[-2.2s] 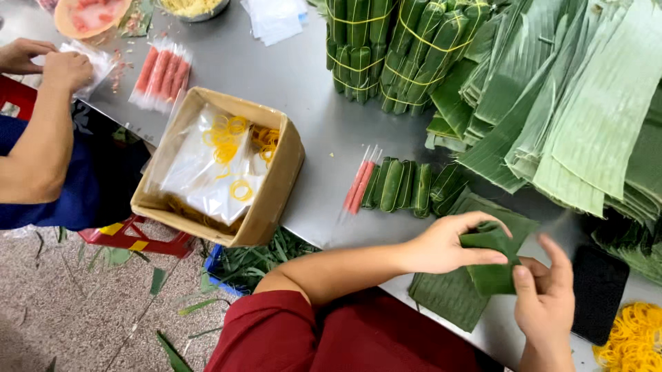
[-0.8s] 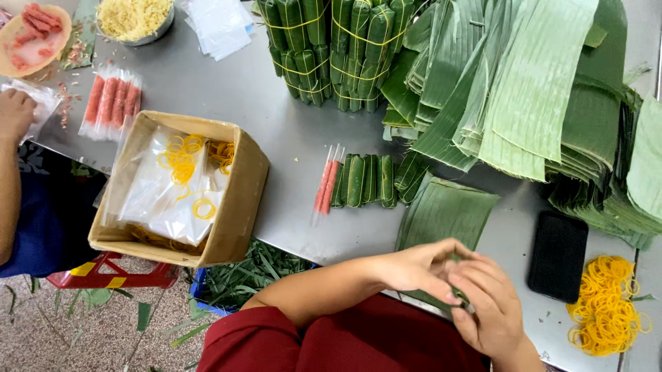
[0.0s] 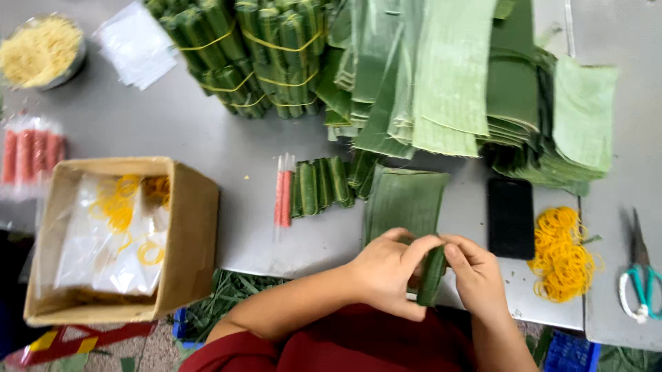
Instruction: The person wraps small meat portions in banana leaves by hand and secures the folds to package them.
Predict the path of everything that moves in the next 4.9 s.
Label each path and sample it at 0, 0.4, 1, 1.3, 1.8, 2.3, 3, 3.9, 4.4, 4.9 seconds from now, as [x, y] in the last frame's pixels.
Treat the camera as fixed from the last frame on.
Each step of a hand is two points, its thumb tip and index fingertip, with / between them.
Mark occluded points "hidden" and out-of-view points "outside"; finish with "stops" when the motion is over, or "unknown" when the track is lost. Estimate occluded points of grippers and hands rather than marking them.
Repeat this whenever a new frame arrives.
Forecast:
banana leaf parcel: [431, 275] [439, 284] [406, 261] [401, 258] [410, 248] [375, 214] [379, 239] [333, 213] [319, 180] [319, 180]
long banana leaf strip: [457, 57] [457, 57] [457, 57] [457, 57] [457, 57] [457, 57] [457, 57] [457, 57] [445, 75] [438, 222]
yellow rubber band: hidden hidden hidden [571, 257] [427, 233] [385, 242] [401, 222] hidden hidden hidden
left hand: [419, 306]/[437, 243] [425, 310]/[444, 245] [403, 298]/[406, 224] [404, 292]/[401, 220] [409, 286]/[416, 215] [380, 243]/[364, 181] [400, 256]/[371, 216] [338, 251]/[334, 178] [340, 214]/[343, 177] [391, 241]/[402, 237]
right hand: [445, 245]/[435, 238] [452, 251]/[448, 251] [554, 244]/[561, 243] [570, 253]/[571, 252] [441, 241]/[438, 236] [399, 256]/[396, 257] [401, 234]/[394, 200] [423, 186]/[419, 181] [441, 147]/[440, 130] [418, 231]/[412, 213]

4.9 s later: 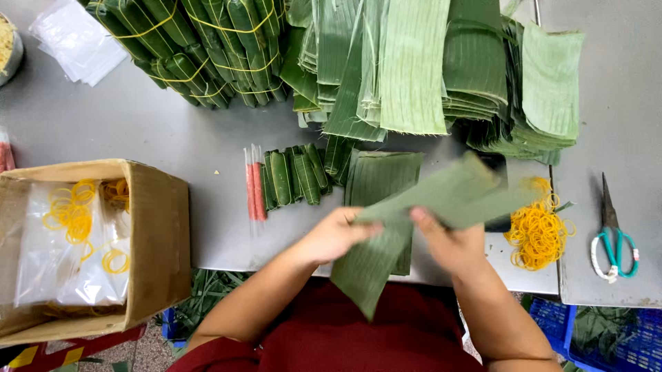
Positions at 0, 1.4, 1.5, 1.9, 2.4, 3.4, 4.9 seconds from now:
pink meat stick in plastic: [259, 190] [255, 172] [312, 200] [388, 223] [396, 225] hidden hidden
long banana leaf strip: [424, 207] [383, 203] [382, 198] [384, 202] [384, 205] [386, 204] [384, 220]
left hand: [379, 229]/[390, 224] [265, 191]/[249, 165] [309, 218]/[307, 203] [349, 216]/[363, 225] [376, 231]/[365, 230] [377, 226]/[376, 216] [364, 273]/[378, 259]
right hand: [404, 218]/[397, 200] [368, 252]/[369, 221] [378, 242]/[374, 212] [411, 228]/[409, 242] [395, 234]/[401, 230] [395, 232]/[394, 216] [402, 269]/[389, 232]

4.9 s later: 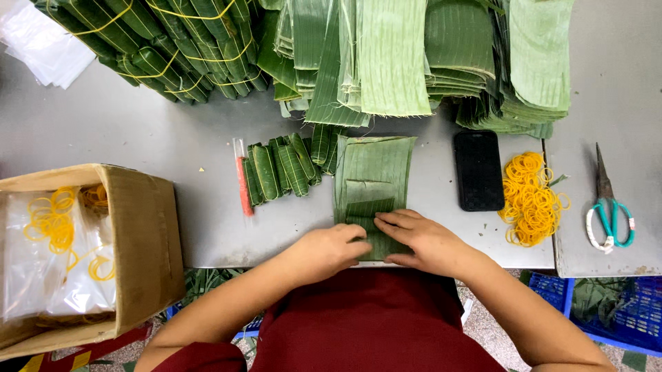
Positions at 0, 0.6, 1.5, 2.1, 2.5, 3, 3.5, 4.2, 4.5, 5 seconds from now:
banana leaf wrapper: [372, 194] [372, 194] [372, 194] [374, 193] [375, 192] [372, 176] [374, 159] [387, 207] [375, 216] [397, 210]
left hand: [354, 264]/[366, 249] [346, 263]/[355, 247] [345, 258]/[351, 251] [368, 210]/[367, 199] [372, 208]/[365, 201] [369, 191]/[363, 179] [362, 182]/[361, 158] [386, 210]/[390, 184] [372, 218]/[376, 187] [386, 249]/[378, 167]
right hand: [392, 257]/[377, 221] [392, 260]/[379, 219] [386, 272]/[376, 221] [383, 232]/[382, 214] [386, 212]/[385, 198] [379, 198]/[380, 184] [385, 183]/[379, 162] [395, 198]/[387, 168] [376, 247]/[370, 211] [389, 249]/[387, 194]

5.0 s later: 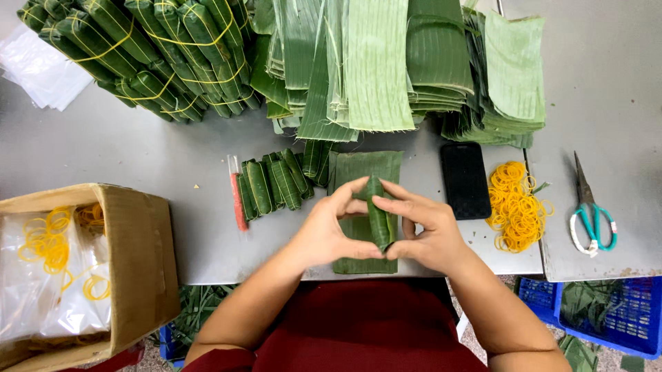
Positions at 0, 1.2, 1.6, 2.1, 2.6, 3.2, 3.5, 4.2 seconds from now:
banana leaf wrapper: [381, 214] [394, 249] [398, 253] [389, 239] [388, 232] [375, 232] [356, 206] [366, 230]
yellow rubber band: hidden hidden hidden hidden [555, 184] [383, 205] [357, 209] [386, 210]
left hand: [379, 256]/[370, 177] [383, 283]/[390, 209] [389, 277]/[397, 211] [392, 277]/[392, 204] [388, 277]/[386, 195] [373, 263]/[363, 197] [360, 248]/[345, 176] [384, 249]/[345, 200]
right hand: [382, 256]/[379, 202] [400, 216]/[388, 208] [404, 220]/[394, 222] [521, 179]/[525, 174] [555, 178]/[556, 181] [391, 228]/[386, 229] [368, 256]/[372, 250] [382, 221]/[369, 189]

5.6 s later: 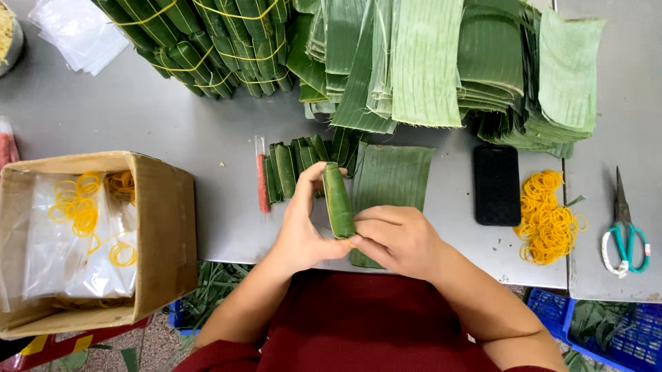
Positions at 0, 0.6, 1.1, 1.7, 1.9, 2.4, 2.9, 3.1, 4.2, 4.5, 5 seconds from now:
banana leaf wrapper: [338, 200] [367, 232] [362, 223] [380, 258] [380, 266] [373, 272] [284, 168] [280, 172] stops
long banana leaf strip: [427, 62] [427, 62] [427, 62] [427, 62] [427, 62] [427, 62] [437, 61] [381, 132] [387, 236] [386, 265] [385, 199]
yellow rubber band: [350, 234] [390, 236] [363, 223] [385, 252] [383, 262] [376, 272] hidden hidden hidden hidden hidden
left hand: [355, 242]/[326, 163] [374, 261]/[354, 184] [367, 242]/[351, 177] [363, 287]/[392, 221] [361, 290]/[397, 230] [364, 294]/[383, 227] [305, 204]/[295, 153] [324, 206]/[317, 161] [362, 192]/[378, 192] [400, 235]/[398, 223] [242, 175]/[230, 175]
right hand: [351, 241]/[355, 230] [395, 214]/[390, 228] [423, 203]/[388, 210] [402, 233]/[390, 224] [405, 241]/[394, 231] [387, 249]/[386, 229] [446, 117]/[448, 93] [386, 235]/[383, 221] [473, 206]/[469, 206] [467, 245]/[469, 214] [387, 234]/[370, 221]

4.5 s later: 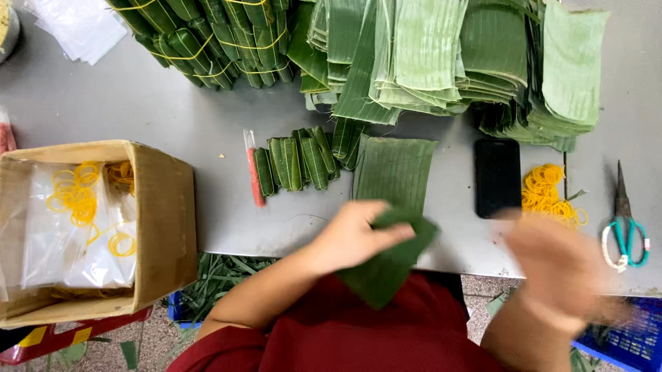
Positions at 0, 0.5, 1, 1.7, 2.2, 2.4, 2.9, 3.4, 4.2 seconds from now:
pink meat stick in plastic: [254, 176] [254, 176] [250, 175] [395, 207] [392, 214] [395, 209] hidden hidden hidden
long banana leaf strip: [388, 258] [389, 193] [394, 192] [396, 188] [396, 188] [395, 189] [397, 188] [399, 182] [394, 192]
left hand: [403, 229]/[401, 217] [245, 166]/[232, 166] [253, 180]/[238, 178] [367, 200]/[377, 197] [365, 207]/[353, 210] [371, 212]/[364, 212] [391, 215]/[388, 206] [388, 202]/[388, 192] [367, 257]/[377, 244]
right hand: [471, 240]/[474, 208] [389, 228]/[372, 214] [368, 244]/[365, 221] [399, 228]/[392, 223] [406, 225]/[408, 238] [402, 219]/[411, 223] [402, 223]/[401, 210] [403, 211]/[403, 197] [401, 212]/[399, 195]

